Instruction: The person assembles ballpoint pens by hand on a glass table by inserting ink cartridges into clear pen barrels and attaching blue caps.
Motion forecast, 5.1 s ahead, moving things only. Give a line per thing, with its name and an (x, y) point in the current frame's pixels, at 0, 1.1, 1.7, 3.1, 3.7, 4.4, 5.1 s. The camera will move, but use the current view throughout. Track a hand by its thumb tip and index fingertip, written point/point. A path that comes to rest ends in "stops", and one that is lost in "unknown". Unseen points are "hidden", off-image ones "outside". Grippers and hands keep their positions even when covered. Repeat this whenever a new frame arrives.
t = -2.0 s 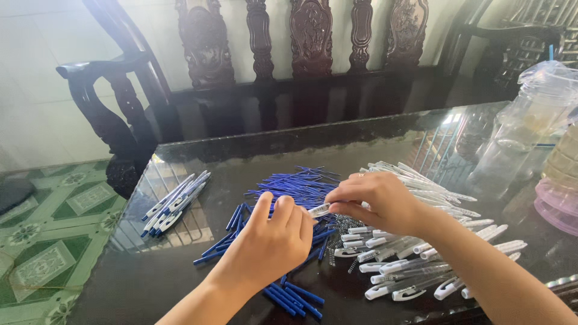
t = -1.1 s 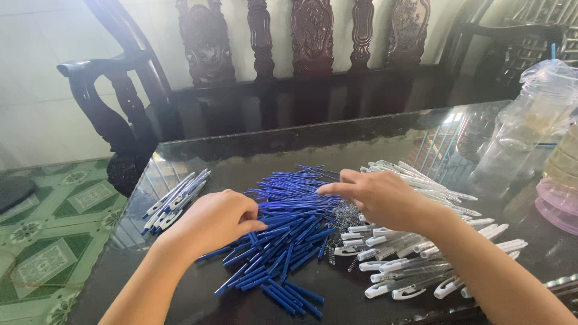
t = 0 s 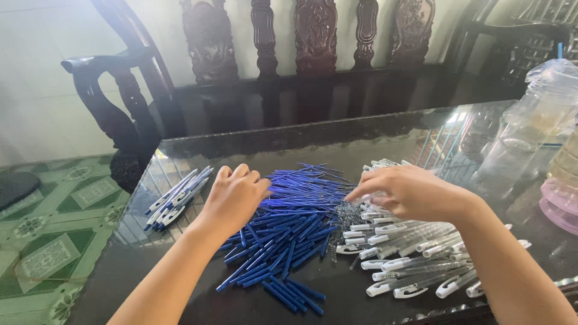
clear pen with white clip: hidden (178, 186) (322, 196) (352, 190) (383, 188) (378, 198) hidden
clear pen with white clip: hidden hidden (193, 196) (193, 196) (195, 195) (197, 194) (296, 169)
left hand: (265, 190)/(260, 193) (158, 199)/(167, 199) (299, 206)/(302, 201) (300, 216)/(291, 184) (256, 184)/(250, 162) (165, 211)/(169, 211) (251, 178)/(256, 177)
right hand: (372, 204)/(351, 206) (373, 187)/(369, 181) (329, 196)/(312, 191) (339, 196)/(327, 199) (371, 199)/(353, 196) (369, 193)/(367, 180) (338, 201)/(331, 160)

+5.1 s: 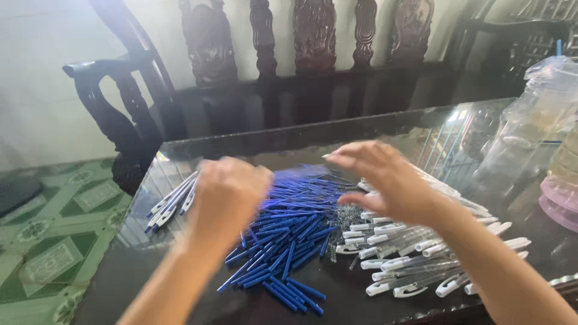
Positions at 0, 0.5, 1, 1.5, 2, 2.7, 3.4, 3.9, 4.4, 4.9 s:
clear pen with white clip: (294, 172) (327, 199) (325, 204) hidden hidden (379, 191) (355, 194) (343, 193) (345, 177) hidden
clear pen with white clip: hidden (194, 191) (194, 191) (194, 191) (194, 191) (197, 188) (199, 185) (281, 167) (301, 180) (299, 177)
left hand: (250, 181)/(255, 180) (305, 197)/(291, 202) (314, 211)/(296, 212) (263, 226)/(259, 226) (286, 203)/(286, 205) (208, 194)/(204, 182) (201, 212)/(190, 210) (250, 201)/(247, 198) (266, 212)/(262, 207) (278, 205)/(263, 207)
right hand: (336, 203)/(329, 163) (334, 203)/(317, 193) (326, 213)/(317, 202) (349, 187)/(328, 186) (345, 199)/(323, 197) (370, 200)/(360, 202) (365, 189)/(362, 176) (346, 196)/(347, 189) (350, 184)/(348, 179) (392, 183)/(388, 164)

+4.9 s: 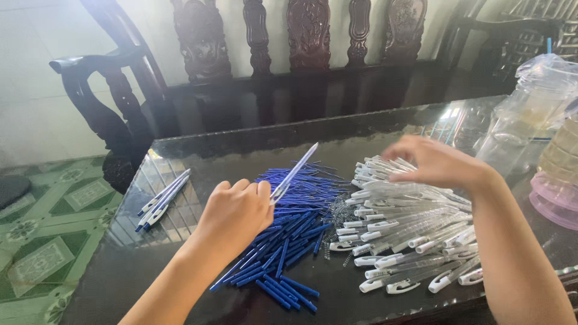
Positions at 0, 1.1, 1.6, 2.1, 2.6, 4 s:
clear pen with white clip: (293, 174) hidden hidden (382, 184) hidden hidden
clear pen with white clip: hidden hidden hidden hidden (171, 191) (296, 176)
left hand: (272, 203)/(256, 205) (265, 208)/(258, 219) (292, 208)/(283, 209) (251, 186)/(249, 172) (170, 202)/(154, 199) (271, 189)/(269, 189)
right hand: (386, 180)/(382, 160) (341, 197)/(317, 195) (347, 198)/(314, 198) (378, 194)/(355, 202) (382, 184)/(369, 175) (324, 214)/(314, 172)

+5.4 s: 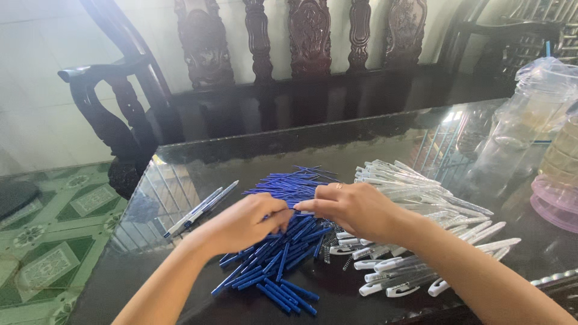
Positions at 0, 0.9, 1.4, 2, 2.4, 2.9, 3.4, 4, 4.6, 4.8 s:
clear pen with white clip: (210, 207) (210, 207) (214, 202) (219, 197) (218, 192) (310, 201) (313, 205) hidden hidden hidden
blue plastic pen tube: hidden hidden hidden hidden hidden hidden hidden (235, 239) (243, 258) (246, 264)
left hand: (293, 217)/(285, 232) (292, 205)/(289, 205) (252, 194)/(252, 193) (210, 212)/(195, 212) (203, 209)/(198, 204) (295, 207)/(296, 198) (298, 214)/(279, 219) (256, 220)/(250, 236) (283, 210)/(277, 212) (268, 195)/(264, 201)
right hand: (319, 215)/(305, 212) (343, 196)/(321, 200) (365, 187)/(356, 198) (366, 186)/(363, 178) (355, 182)/(352, 172) (322, 209)/(314, 201) (324, 206)/(317, 204) (339, 200)/(308, 199) (335, 200)/(312, 201) (352, 191)/(331, 192)

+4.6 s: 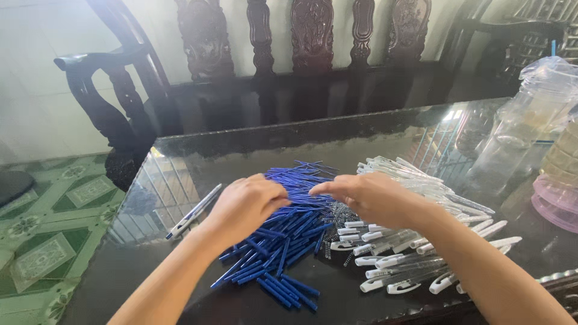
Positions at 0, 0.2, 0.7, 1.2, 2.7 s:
clear pen with white clip: hidden hidden (374, 183) (365, 195) hidden
clear pen with white clip: (194, 211) (194, 211) (194, 211) (208, 202) (316, 203)
left hand: (286, 205)/(279, 206) (270, 190)/(265, 195) (208, 211)/(194, 204) (199, 216)/(185, 222) (286, 205)/(286, 217)
right hand: (339, 196)/(315, 196) (356, 187)/(334, 188) (372, 189)/(364, 190) (376, 198)/(374, 185) (324, 204)/(315, 200)

